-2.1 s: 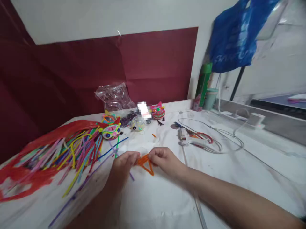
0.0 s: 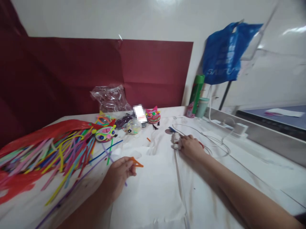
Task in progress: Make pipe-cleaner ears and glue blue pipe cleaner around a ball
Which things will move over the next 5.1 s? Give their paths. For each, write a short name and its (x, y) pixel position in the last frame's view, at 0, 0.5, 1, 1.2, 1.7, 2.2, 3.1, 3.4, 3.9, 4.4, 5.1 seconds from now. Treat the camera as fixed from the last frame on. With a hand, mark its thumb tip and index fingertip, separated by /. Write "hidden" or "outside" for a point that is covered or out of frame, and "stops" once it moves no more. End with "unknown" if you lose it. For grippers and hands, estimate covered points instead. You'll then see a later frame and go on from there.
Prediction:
orange pipe-cleaner triangle frame: (136, 163) (132, 161) stops
white hot glue gun: (176, 140) (175, 135) (156, 166) (155, 168) (156, 169) (156, 170) stops
right hand: (181, 145)/(180, 145) (179, 142)/(175, 142) (162, 171)/(158, 170) (162, 174)/(157, 173) (162, 174)/(158, 173) (163, 173)/(157, 173) (164, 171)/(159, 173) stops

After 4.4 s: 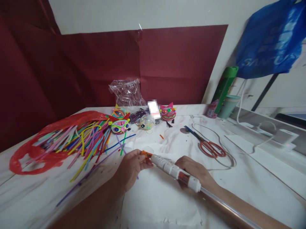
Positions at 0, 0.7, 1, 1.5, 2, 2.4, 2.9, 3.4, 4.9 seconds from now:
orange pipe-cleaner triangle frame: (145, 154) (145, 154) (144, 154) (146, 156) (145, 155) (145, 154) (144, 152) (150, 161) (154, 156)
white hot glue gun: (174, 171) (174, 171) (176, 170) (186, 149) (196, 136) (192, 142) (190, 144) (193, 144) (193, 144)
left hand: (147, 154)/(148, 156) (147, 155)/(147, 157) (147, 154)/(147, 157) (148, 153)/(148, 156) (147, 155)/(146, 153) (145, 151)/(144, 153) (146, 154)/(141, 146) (152, 163)/(149, 153) (149, 154)/(150, 163)
right hand: (179, 171)/(175, 173) (180, 171)/(176, 174) (181, 173)/(177, 174) (184, 154)/(183, 157) (194, 142)/(196, 146) (198, 145)/(195, 145) (198, 147)/(194, 141) (150, 158)/(156, 161) (158, 157)/(157, 159)

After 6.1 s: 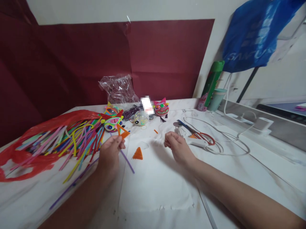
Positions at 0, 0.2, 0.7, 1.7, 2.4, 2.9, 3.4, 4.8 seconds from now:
orange pipe-cleaner triangle frame: (122, 132) (115, 130) (116, 127) (123, 134) (139, 144) (139, 156) (142, 155) (102, 121)
white hot glue gun: (184, 135) (184, 135) (184, 135) (194, 126) (189, 126) stops
left hand: (123, 138)/(122, 141) (116, 134)/(115, 136) (116, 134)/(114, 133) (124, 138)/(123, 141) (138, 149)/(137, 153) (140, 150)/(139, 154) (140, 150)/(138, 154) (101, 125)/(100, 129)
right hand: (165, 136)/(167, 143) (165, 133)/(167, 137) (214, 120)/(213, 128) (203, 130)/(203, 127) (142, 148)/(145, 150) (142, 160)/(146, 163) (145, 158)/(148, 160) (134, 145)/(136, 144)

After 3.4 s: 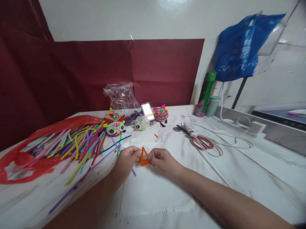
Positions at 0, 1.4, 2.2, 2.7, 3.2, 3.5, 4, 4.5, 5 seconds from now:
orange pipe-cleaner triangle frame: (144, 156) (108, 122) (90, 143) (94, 147) (98, 147) (90, 138) (139, 141) (148, 150) (145, 150)
long orange pipe cleaner: hidden hidden hidden (90, 153) (77, 139) (157, 119) (188, 159) (185, 162) (187, 166)
left hand: (142, 150)/(140, 155) (106, 126)/(105, 129) (90, 143)/(88, 147) (95, 147)/(93, 151) (97, 147)/(95, 150) (90, 140)/(89, 142) (139, 145)/(136, 146) (147, 154)/(146, 154) (141, 150)/(140, 153)
right hand: (147, 159)/(150, 161) (136, 146)/(138, 147) (98, 156)/(98, 158) (89, 155)/(90, 160) (98, 106)/(99, 109) (157, 81)/(154, 81) (152, 143)/(149, 146) (151, 154)/(152, 158) (152, 154)/(151, 155)

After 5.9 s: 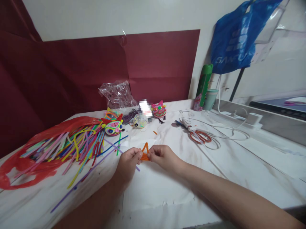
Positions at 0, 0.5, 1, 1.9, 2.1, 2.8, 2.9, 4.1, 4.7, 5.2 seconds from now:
long orange pipe cleaner: (148, 155) (149, 151) (148, 154) (148, 157) (148, 156) (154, 141) (144, 157) stops
right hand: (150, 156)/(151, 160) (152, 152)/(153, 156) (151, 157)/(152, 160) (152, 161)/(153, 163) (152, 159)/(153, 161) (157, 141)/(155, 144) (154, 141)/(153, 144) (153, 137)/(150, 145) (190, 125)/(190, 122) (196, 131)/(191, 126)

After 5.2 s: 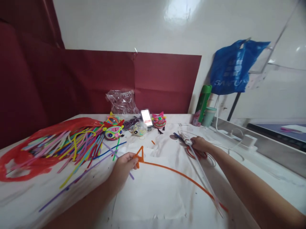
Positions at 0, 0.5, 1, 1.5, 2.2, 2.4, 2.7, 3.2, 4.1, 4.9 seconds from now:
orange pipe-cleaner triangle frame: (140, 155) (136, 150) (135, 150) (136, 150) (137, 150) (138, 150) (138, 151) (137, 151) (136, 149) (135, 148)
white hot glue gun: (187, 139) (200, 126) (163, 154) (157, 164) (156, 164) (156, 164) (156, 164) (155, 164) (178, 136) (178, 139)
left hand: (140, 158)/(140, 159) (134, 153)/(133, 155) (133, 154)/(133, 156) (134, 154)/(134, 157) (135, 155)/(135, 158) (135, 156)/(135, 158) (136, 156)/(136, 158) (136, 156)/(136, 158) (134, 153)/(134, 156) (133, 152)/(132, 153)
right hand: (194, 145)/(190, 140) (196, 132)/(194, 131) (161, 161)/(155, 166) (159, 173)/(159, 176) (159, 174)/(162, 177) (159, 173)/(161, 176) (159, 172)/(160, 175) (159, 174)/(162, 176) (178, 142)/(177, 143) (181, 141)/(178, 140)

